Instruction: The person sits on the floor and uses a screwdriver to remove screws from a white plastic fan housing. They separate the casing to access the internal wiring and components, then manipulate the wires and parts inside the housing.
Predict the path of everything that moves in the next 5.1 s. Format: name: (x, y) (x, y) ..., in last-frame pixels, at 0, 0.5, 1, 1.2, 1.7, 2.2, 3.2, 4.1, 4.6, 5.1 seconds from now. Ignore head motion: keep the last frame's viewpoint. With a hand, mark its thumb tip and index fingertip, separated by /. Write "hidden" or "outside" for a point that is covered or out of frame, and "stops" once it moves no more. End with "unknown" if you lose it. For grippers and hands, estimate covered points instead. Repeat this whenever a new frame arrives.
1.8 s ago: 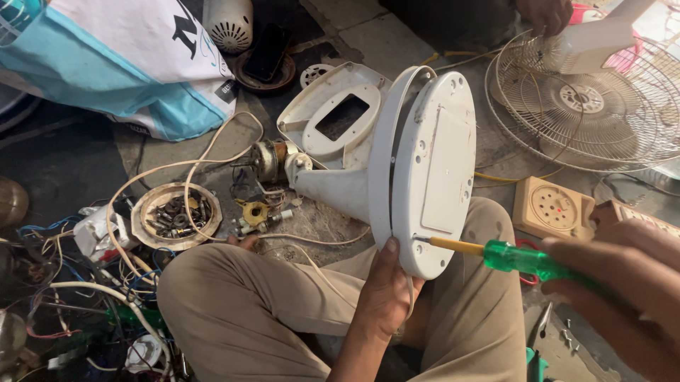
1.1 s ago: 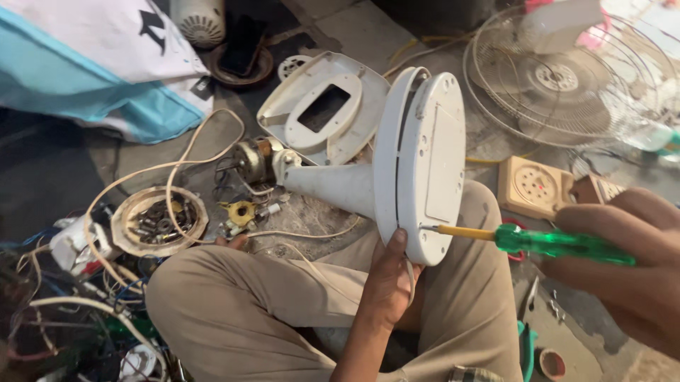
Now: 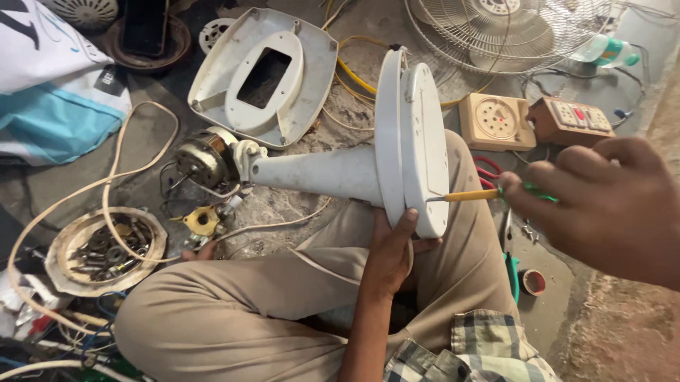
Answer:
green and yellow screwdriver: (494, 194) (509, 210) (453, 195) (459, 203) (451, 211) (462, 249) hidden (549, 178) stops
white fan stand housing with motor: (356, 174) (364, 174) (364, 173) (348, 177) (340, 173) (340, 175) (291, 192) (364, 200) (355, 194) (370, 213)
white oval base cover plate: (427, 151) (430, 155) (428, 145) (411, 113) (406, 107) (378, 269) (299, 324) (413, 284) (407, 253) (416, 280)
bunch of thin fan wires: hidden hidden hidden hidden hidden (411, 114) (411, 114) (443, 163) (441, 158) (453, 159)
left hand: (412, 210)/(404, 185) (423, 206)/(404, 179) (407, 209)/(399, 183) (403, 210)/(395, 187) (397, 212)/(389, 190) (386, 217)/(389, 194) (282, 325)/(302, 307) (438, 312)/(402, 277) (454, 288)/(404, 261) (413, 265)/(380, 239)
right hand: (526, 203)/(511, 185) (514, 212)/(522, 182) (422, 209)/(446, 163) (422, 213)/(464, 138) (414, 210)/(454, 141) (430, 223)/(412, 227) (453, 194)/(453, 174) (433, 194)/(415, 176) (425, 187)/(412, 166) (433, 177)/(425, 171)

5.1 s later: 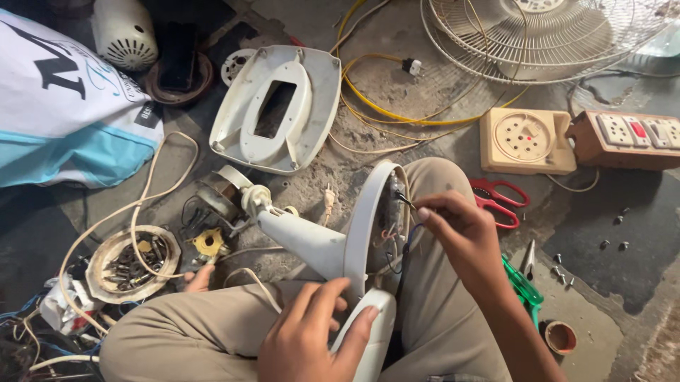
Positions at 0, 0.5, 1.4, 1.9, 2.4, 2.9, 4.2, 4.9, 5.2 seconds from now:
white fan stand housing with motor: (338, 251) (330, 240) (325, 246) stops
white oval base cover plate: (372, 334) (355, 346) (311, 376) stops
bunch of thin fan wires: (407, 221) (431, 238) (408, 282) (423, 272) (433, 271) (431, 270) (400, 270) (380, 270) (410, 290)
left hand: (372, 318)/(347, 280) (394, 282)/(385, 259) (283, 241)/(286, 249) (413, 268)/(401, 261) (418, 266)/(407, 261) (420, 259)/(415, 251) (409, 257)/(404, 257) (392, 264)/(390, 263) (412, 290)/(407, 283)
right hand: (427, 214)/(421, 204) (435, 233)/(431, 229) (402, 283)/(411, 287) (416, 281)/(415, 264) (423, 253)/(427, 242) (435, 248)/(432, 241) (428, 249)/(429, 257) (435, 260)/(427, 220) (445, 292)/(448, 281)

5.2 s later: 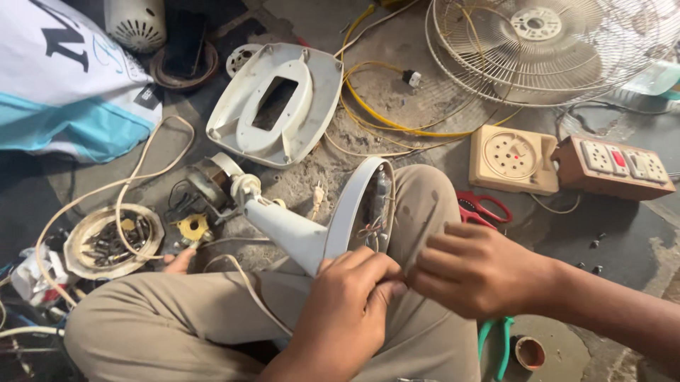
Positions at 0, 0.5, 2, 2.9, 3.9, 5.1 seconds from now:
white fan stand housing with motor: (313, 242) (313, 242) (301, 226) (304, 214) (304, 207) (313, 221)
bunch of thin fan wires: (402, 276) (384, 245) (394, 190) (398, 198) (395, 209) (403, 193)
left hand: (397, 285)/(392, 278) (388, 267)/(384, 261) (382, 196)/(387, 192) (395, 209)/(394, 198) (383, 213)/(380, 202) (391, 201)/(392, 204)
right hand: (429, 290)/(432, 279) (424, 274)/(424, 251) (403, 205)/(414, 181) (403, 203)/(414, 181) (408, 199)/(411, 192) (401, 200)/(412, 184)

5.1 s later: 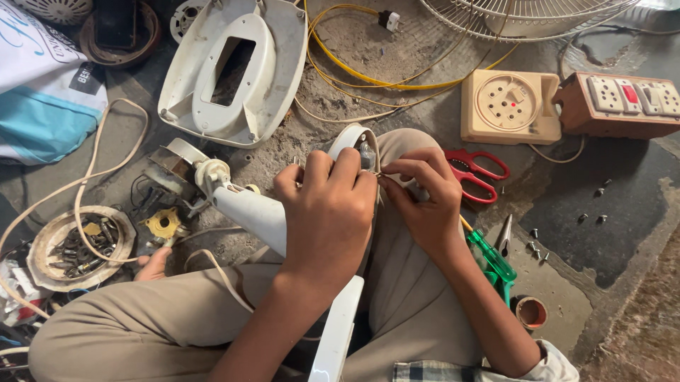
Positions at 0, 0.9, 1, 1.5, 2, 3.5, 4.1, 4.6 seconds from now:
white fan stand housing with motor: (274, 225) (274, 219) (273, 221) (275, 225) (270, 215) (267, 218) (282, 214) (286, 210)
bunch of thin fan wires: (379, 177) (382, 175) (382, 176) (380, 175) (380, 187) (370, 177) (385, 159) (390, 160)
left hand: (365, 190)/(365, 193) (365, 194)/(372, 190) (365, 194)/(372, 191) (364, 194)/(366, 192) (364, 196)/(357, 187) (359, 181)/(351, 171) (376, 166)/(374, 161) (383, 169)/(382, 163)
right hand: (381, 182)/(390, 164) (392, 173)/(390, 181) (391, 171)/(394, 183) (400, 182)/(394, 156) (404, 183)/(406, 159) (386, 180)/(386, 154) (393, 163)/(402, 160) (399, 167)/(407, 148)

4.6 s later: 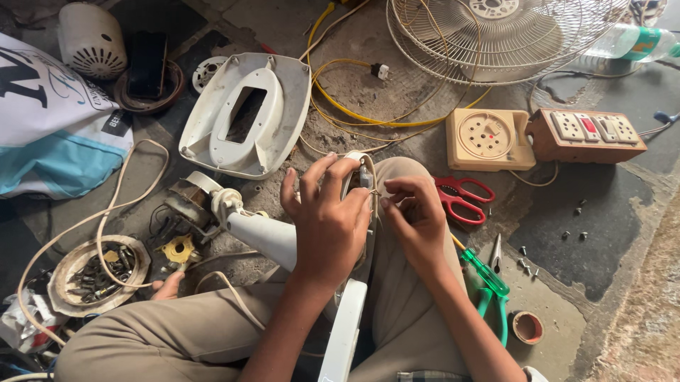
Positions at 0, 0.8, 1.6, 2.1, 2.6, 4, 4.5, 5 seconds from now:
white fan stand housing with motor: (285, 242) (284, 242) (290, 243) (291, 244) (292, 245) (311, 255) (311, 255) (267, 256)
bunch of thin fan wires: (376, 195) (375, 199) (379, 192) (380, 197) (379, 198) (374, 232) (374, 232) (369, 242)
left hand: (369, 203)/(368, 197) (371, 207)/(366, 203) (370, 201)/(365, 203) (371, 202)/(366, 204) (373, 203)/(367, 206) (210, 249)/(237, 219) (194, 285)/(234, 252) (321, 256)/(327, 236)
right hand: (386, 202)/(391, 186) (380, 201)/(385, 194) (394, 203)/(393, 184) (390, 205)/(389, 189) (388, 204)/(391, 194) (511, 213)/(460, 186) (510, 205)/(453, 192) (385, 243)/(384, 239)

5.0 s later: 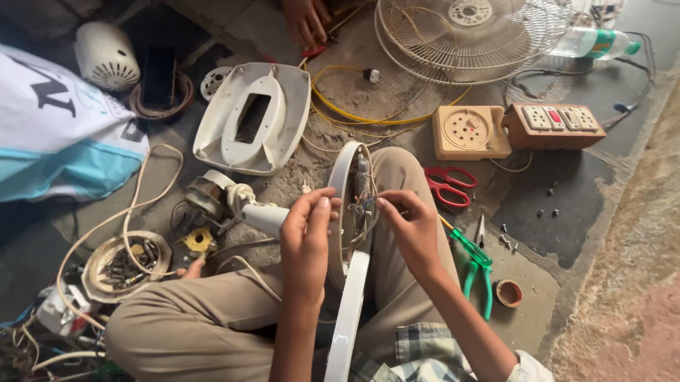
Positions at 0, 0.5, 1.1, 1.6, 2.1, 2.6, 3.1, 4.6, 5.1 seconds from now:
white fan stand housing with motor: (278, 222) (304, 212) (301, 224) (296, 211) (299, 212) (292, 215) stops
bunch of thin fan wires: (369, 206) (385, 199) (375, 198) (374, 177) (380, 179) (366, 185) (371, 183) (367, 170) (365, 170)
left hand: (328, 209)/(332, 195) (371, 216)/(361, 211) (381, 196)/(372, 199) (375, 188)/(372, 180) (375, 193)/(375, 186) (363, 178)/(362, 174) (366, 187)/(366, 182) (362, 175)/(361, 168) (370, 176)/(360, 166)
right hand: (382, 205)/(382, 203) (407, 191)/(404, 191) (386, 226)/(383, 218) (384, 184)/(379, 179) (398, 189)/(394, 180) (415, 145)/(397, 171) (382, 177)/(385, 189) (371, 178)/(371, 160) (373, 177)/(371, 162)

